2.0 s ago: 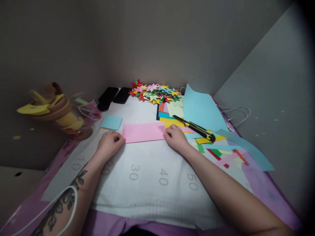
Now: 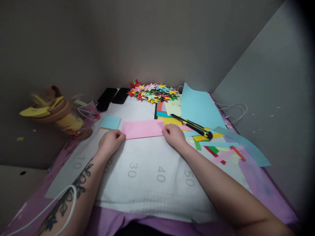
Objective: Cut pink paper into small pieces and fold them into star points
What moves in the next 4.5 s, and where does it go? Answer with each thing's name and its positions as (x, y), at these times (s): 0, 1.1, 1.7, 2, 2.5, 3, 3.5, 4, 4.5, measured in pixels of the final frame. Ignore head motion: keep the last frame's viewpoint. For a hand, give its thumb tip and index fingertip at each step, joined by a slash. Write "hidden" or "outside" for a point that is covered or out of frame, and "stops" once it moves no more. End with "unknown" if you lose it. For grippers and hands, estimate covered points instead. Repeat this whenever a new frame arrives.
left hand: (125, 134)/(122, 140) (124, 136)/(121, 140) (125, 139)/(125, 139) (124, 133)/(123, 139) (123, 133)/(122, 137) (122, 134)/(121, 138) (122, 134)/(121, 137) (122, 134)/(121, 137) (124, 134)/(132, 130)
right hand: (165, 129)/(166, 134) (165, 130)/(167, 134) (166, 135)/(163, 135) (163, 129)/(167, 135) (165, 128)/(165, 132) (165, 128)/(164, 132) (164, 128)/(166, 133) (164, 128)/(164, 131) (156, 132)/(148, 129)

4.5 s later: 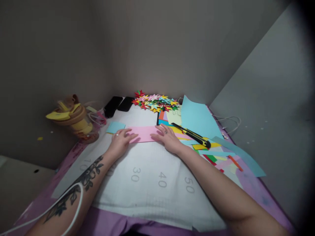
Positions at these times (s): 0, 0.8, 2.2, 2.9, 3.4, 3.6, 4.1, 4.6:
left hand: (129, 139)/(137, 136) (134, 144)/(145, 142) (140, 141)/(142, 141) (135, 149)/(136, 141) (131, 149)/(128, 143) (132, 145)/(130, 141) (154, 135)/(154, 130) (151, 140)/(153, 135)
right hand: (159, 139)/(151, 136) (157, 143)/(147, 142) (150, 149)/(145, 141) (153, 149)/(149, 139) (163, 147)/(165, 139) (164, 146)/(166, 139) (169, 138)/(165, 136) (163, 131)/(159, 131)

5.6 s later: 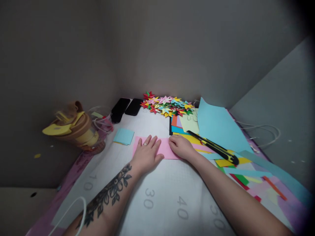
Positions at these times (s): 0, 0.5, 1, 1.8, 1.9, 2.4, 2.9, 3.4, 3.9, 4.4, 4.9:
left hand: (162, 155)/(161, 141) (163, 156)/(159, 141) (161, 156)/(153, 138) (161, 156)/(153, 139) (161, 156)/(154, 139) (154, 147)/(151, 136) (156, 147)/(152, 136) (160, 153)/(154, 138) (154, 150)/(152, 137) (152, 171)/(158, 155) (137, 176)/(135, 157)
right hand: (171, 141)/(170, 146) (167, 142)/(169, 145) (157, 142)/(158, 144) (160, 142)/(160, 146) (160, 142)/(160, 146) (156, 157)/(151, 143) (150, 164)/(153, 144) (173, 165)/(178, 147) (158, 179)/(165, 154) (172, 176)/(179, 156) (164, 168)/(171, 152)

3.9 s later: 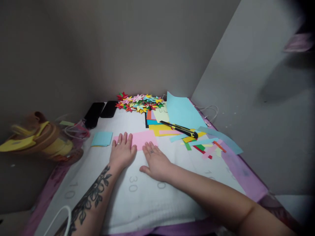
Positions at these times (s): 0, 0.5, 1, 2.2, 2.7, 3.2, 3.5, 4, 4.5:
pink paper sheet: (136, 141) (135, 142) (134, 144) (136, 142) (138, 143) (136, 144) (133, 144) (137, 148) (139, 146)
left hand: (134, 146)/(130, 135) (134, 164)/(137, 149) (120, 172)/(116, 157) (131, 160)/(122, 146) (131, 141)/(129, 134) (131, 149)/(126, 137) (129, 149)/(125, 141) (128, 146)/(126, 144) (127, 156)/(134, 151)
right hand: (140, 169)/(144, 147) (151, 163)/(156, 145) (143, 158)/(148, 144) (150, 151)/(150, 140) unknown

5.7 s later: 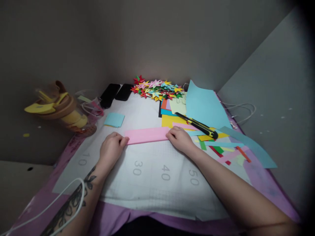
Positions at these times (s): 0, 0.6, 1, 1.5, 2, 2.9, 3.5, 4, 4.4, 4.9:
left hand: (127, 137)/(124, 144) (123, 136)/(122, 139) (138, 147)/(138, 145) (135, 139)/(130, 146) (134, 138)/(128, 145) (131, 139)/(125, 145) (129, 137)/(125, 137) (134, 139)/(131, 132) (133, 139)/(131, 134) (133, 140)/(130, 136)
right hand: (168, 134)/(169, 140) (168, 134)/(171, 139) (162, 143)/(160, 142) (162, 135)/(165, 140) (163, 136)/(166, 139) (164, 135)/(167, 137) (170, 135)/(170, 134) (164, 136)/(154, 134) (146, 138)/(147, 137) (147, 136)/(149, 138)

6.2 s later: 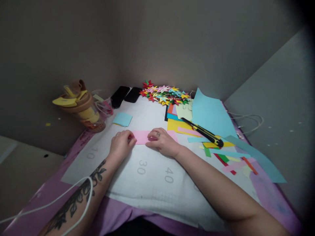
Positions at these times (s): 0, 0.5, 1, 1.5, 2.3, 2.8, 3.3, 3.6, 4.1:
pink paper sheet: (150, 137) (153, 137) (151, 137) (160, 136) (160, 136) (159, 136) (153, 136) stops
left hand: (135, 139)/(133, 139) (129, 140)/(131, 136) (134, 135)/(132, 131) (155, 137)/(151, 140) (151, 137)/(152, 130) (150, 138)/(149, 127) (131, 149)/(144, 143) (125, 153)/(137, 144) (127, 151)/(128, 143)
right hand: (150, 145)/(146, 147) (143, 146)/(133, 145) (165, 135)/(158, 125) (173, 136)/(174, 140) (172, 138)/(170, 134) (168, 152)/(167, 141) (174, 151)/(174, 141) (144, 163)/(147, 141) (190, 138)/(188, 130)

